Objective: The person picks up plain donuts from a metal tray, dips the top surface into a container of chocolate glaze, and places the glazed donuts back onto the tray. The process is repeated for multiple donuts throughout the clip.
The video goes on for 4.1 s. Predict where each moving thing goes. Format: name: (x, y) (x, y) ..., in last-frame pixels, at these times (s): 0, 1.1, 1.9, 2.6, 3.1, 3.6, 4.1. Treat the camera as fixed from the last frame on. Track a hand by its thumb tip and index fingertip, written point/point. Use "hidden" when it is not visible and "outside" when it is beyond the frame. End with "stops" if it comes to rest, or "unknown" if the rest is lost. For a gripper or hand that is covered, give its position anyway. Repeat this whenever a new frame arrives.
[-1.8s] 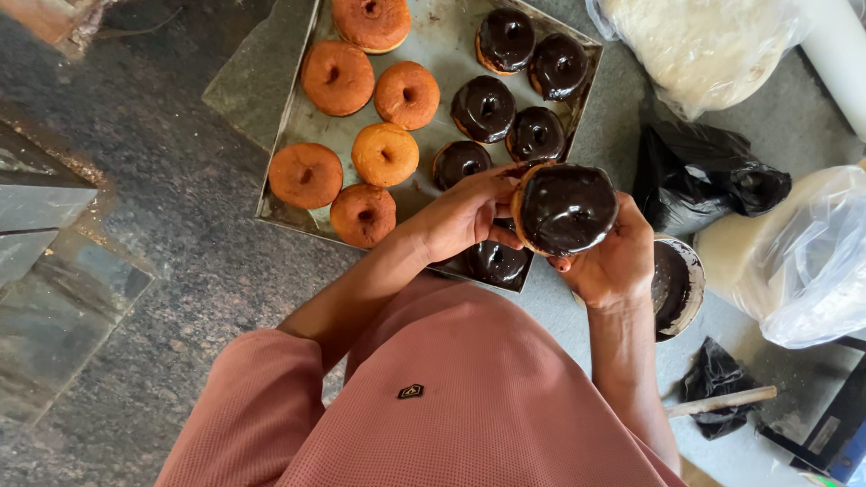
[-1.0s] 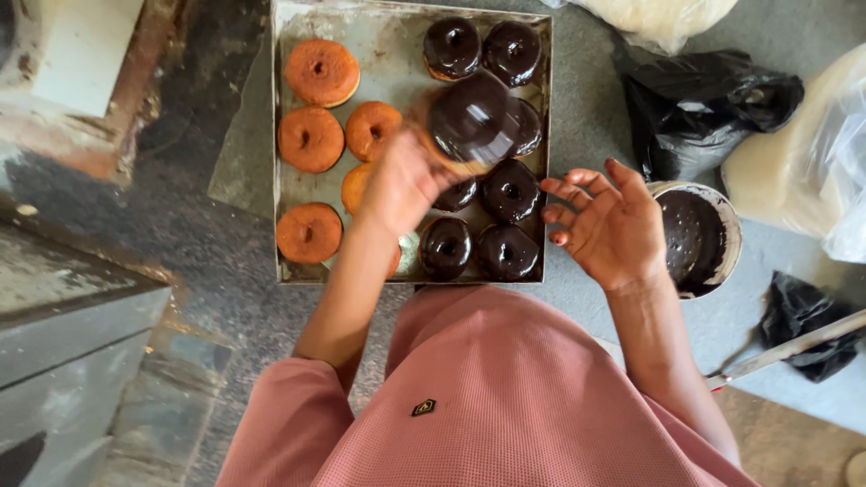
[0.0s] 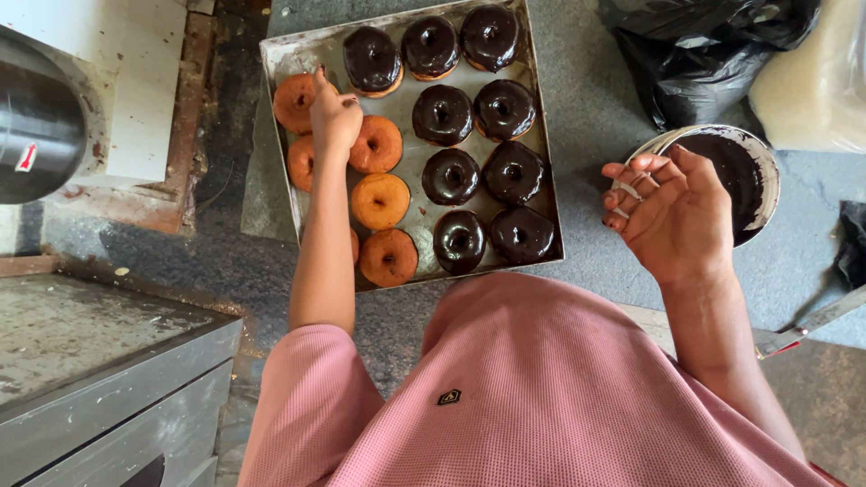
brown ring donut: (375, 143) (520, 163) (712, 236) (733, 210) (687, 193) (682, 193) (728, 192)
left hand: (352, 102)/(317, 64) (487, 172)/(471, 117) (666, 236)/(652, 198) (662, 226)/(650, 196) (632, 216)/(617, 189) (636, 214)/(617, 187) (645, 218)/(623, 184)
right hand: (684, 150)/(642, 170) (725, 210)/(710, 185) (696, 278)/(738, 199) (694, 243)/(724, 169) (671, 226)/(676, 155) (670, 226)/(673, 161) (727, 218)/(739, 151)

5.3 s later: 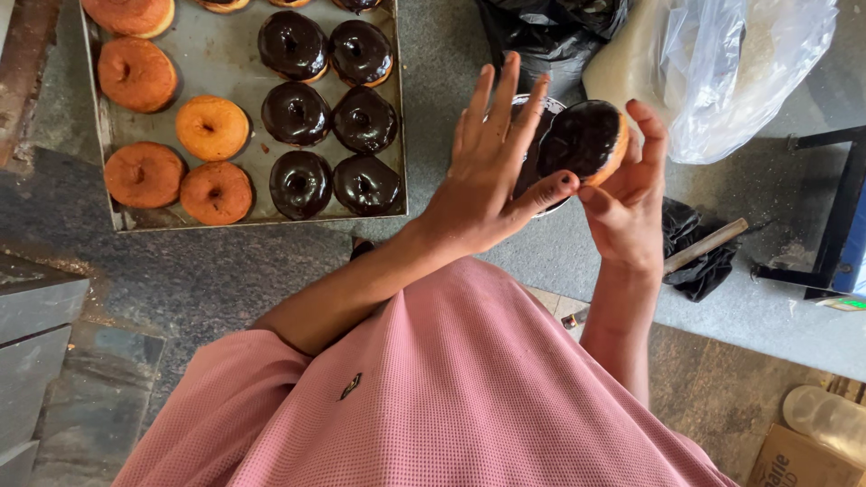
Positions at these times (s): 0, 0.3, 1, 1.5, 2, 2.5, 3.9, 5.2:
brown ring donut: (585, 143) (571, 150) (579, 166) (610, 159) (596, 163) (601, 149) (584, 174) (645, 158)
left hand: (568, 189)/(541, 83) (585, 205)/(562, 97) (575, 208)/(558, 114) (535, 230)/(525, 145) (438, 250)/(475, 186) (557, 237)/(554, 127) (536, 152)/(554, 101) (477, 245)/(497, 181)
right hand: (587, 195)/(629, 108) (567, 216)/(617, 107) (552, 221)/(613, 128) (594, 207)/(647, 125) (601, 178)/(618, 140) (645, 156)/(596, 141) (563, 221)/(613, 136) (670, 179)/(661, 140)

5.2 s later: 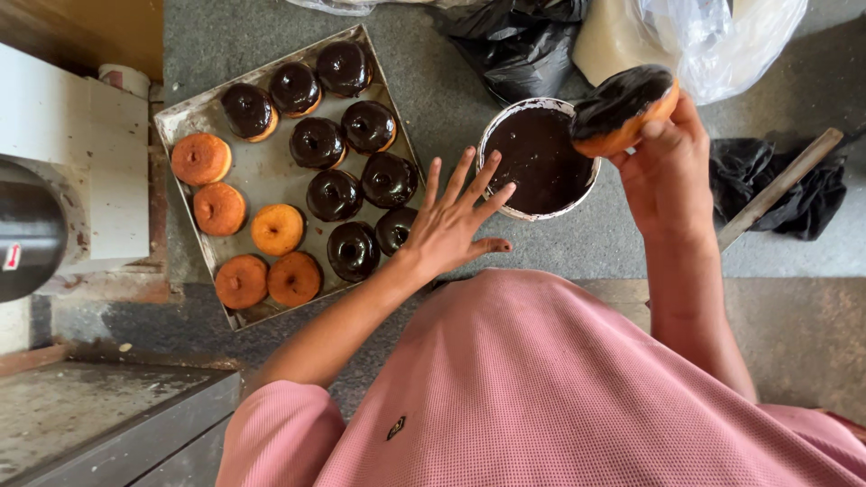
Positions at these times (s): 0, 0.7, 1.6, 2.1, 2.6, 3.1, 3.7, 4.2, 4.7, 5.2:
brown ring donut: (624, 110) (596, 119) (600, 156) (580, 173) (570, 171) (571, 165) (600, 146) (556, 170) (542, 159) (455, 178)
left hand: (511, 251)/(512, 184) (523, 216)/(517, 151) (513, 185)/(525, 162) (513, 189)/(505, 145) (544, 246)/(520, 151) (518, 221)/(496, 139) (516, 239)/(500, 186) (467, 171)/(481, 125) (463, 191)/(481, 178) (402, 218)/(437, 207)
right hand: (650, 122)/(641, 81) (652, 107)/(589, 96) (649, 202)/(603, 109) (629, 217)/(582, 118) (616, 210)/(576, 117) (616, 206)/(580, 116) (646, 186)/(614, 147) (598, 212)/(568, 119) (591, 198)/(556, 134) (498, 196)/(463, 127)

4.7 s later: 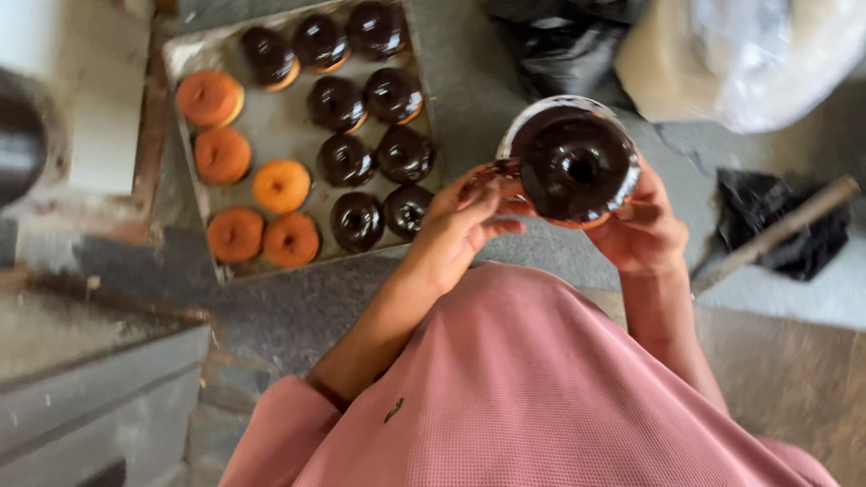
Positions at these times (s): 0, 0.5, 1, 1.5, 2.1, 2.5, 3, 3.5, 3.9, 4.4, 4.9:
brown ring donut: (578, 169) (488, 173) (482, 180) (482, 184) (498, 180) (535, 163) (558, 177) (584, 188) (577, 181) (566, 193) (570, 194)
left hand: (492, 188)/(510, 177) (426, 205)/(463, 200) (433, 215)/(456, 172) (446, 176)/(486, 179) (439, 182)/(479, 187) (472, 185)/(500, 192) (493, 201)/(512, 196) (519, 213)/(525, 197) (575, 289)/(594, 175) (540, 211)/(566, 138) (505, 192)/(534, 172)
right hand: (621, 217)/(596, 146) (529, 200)/(505, 122) (520, 170)/(493, 132) (488, 202)/(458, 162) (542, 189)/(566, 88) (558, 223)/(574, 138) (592, 234)/(612, 144) (601, 245)/(637, 152) (578, 240)/(619, 163) (570, 251)/(607, 169) (576, 248)/(613, 165)

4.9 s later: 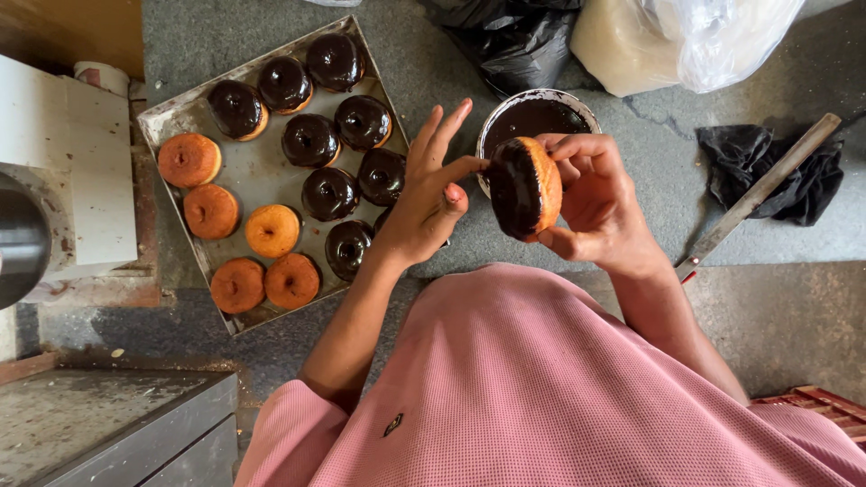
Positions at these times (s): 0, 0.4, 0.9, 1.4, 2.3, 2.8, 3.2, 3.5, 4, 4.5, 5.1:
brown ring donut: (524, 188) (540, 170) (597, 123) (609, 122) (428, 189) (349, 190) (298, 174) (248, 176) (255, 172) (252, 162) (252, 162)
left hand: (460, 198)/(492, 170) (469, 222)/(508, 206) (496, 240)/(499, 166) (504, 232)/(509, 157) (410, 205)/(418, 178) (342, 215)/(350, 172) (320, 187)/(323, 162) (268, 177)/(269, 166) (270, 178)/(258, 176) (281, 200)/(254, 177) (301, 220)/(260, 209)
right hand: (539, 238)/(558, 155) (561, 213)/(584, 129) (649, 130)/(605, 102) (686, 117)/(598, 104) (491, 131)/(443, 161) (411, 127)/(386, 148) (421, 112)/(402, 132) (457, 84)/(434, 102) (459, 96)/(435, 111) (457, 98)/(433, 116) (438, 117)/(420, 128)

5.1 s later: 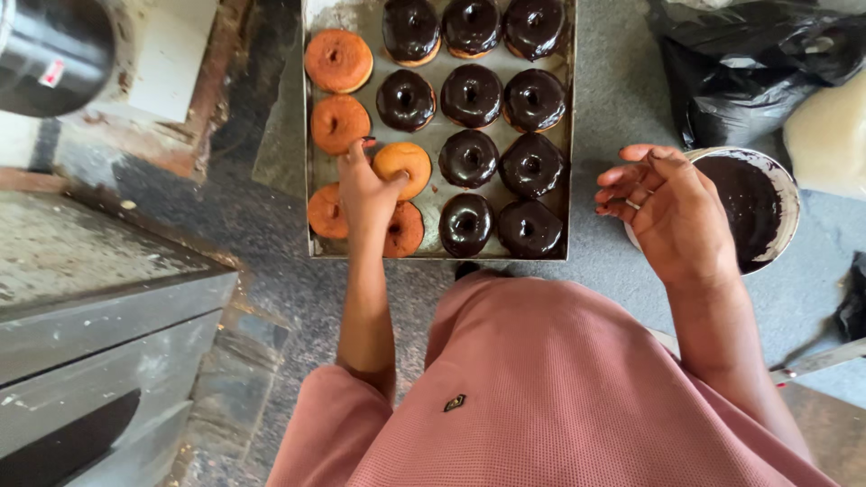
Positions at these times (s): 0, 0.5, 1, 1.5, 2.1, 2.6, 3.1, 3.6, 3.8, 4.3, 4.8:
golden-yellow ring donut: (402, 169) (628, 214) (745, 232) (704, 251) (684, 233) (762, 226) (782, 219) (787, 212) (749, 214) (736, 218) (699, 213)
left hand: (405, 174)/(369, 143) (546, 217)/(545, 154) (630, 202)/(622, 166) (656, 252)/(638, 194) (663, 233)/(625, 176) (634, 215)/(618, 186) (639, 244)/(629, 215) (627, 240)/(616, 217) (626, 238)/(614, 214) (623, 235)/(609, 213) (617, 232)/(605, 213)
right hand: (662, 156)/(629, 156) (640, 233)/(615, 169) (655, 274)/(715, 177) (683, 254)/(679, 218) (640, 275)/(698, 185) (756, 267)/(793, 166) (806, 257)/(780, 172) (745, 252)/(806, 162) (701, 240)/(771, 160) (689, 247)/(737, 174) (666, 242)/(689, 174)

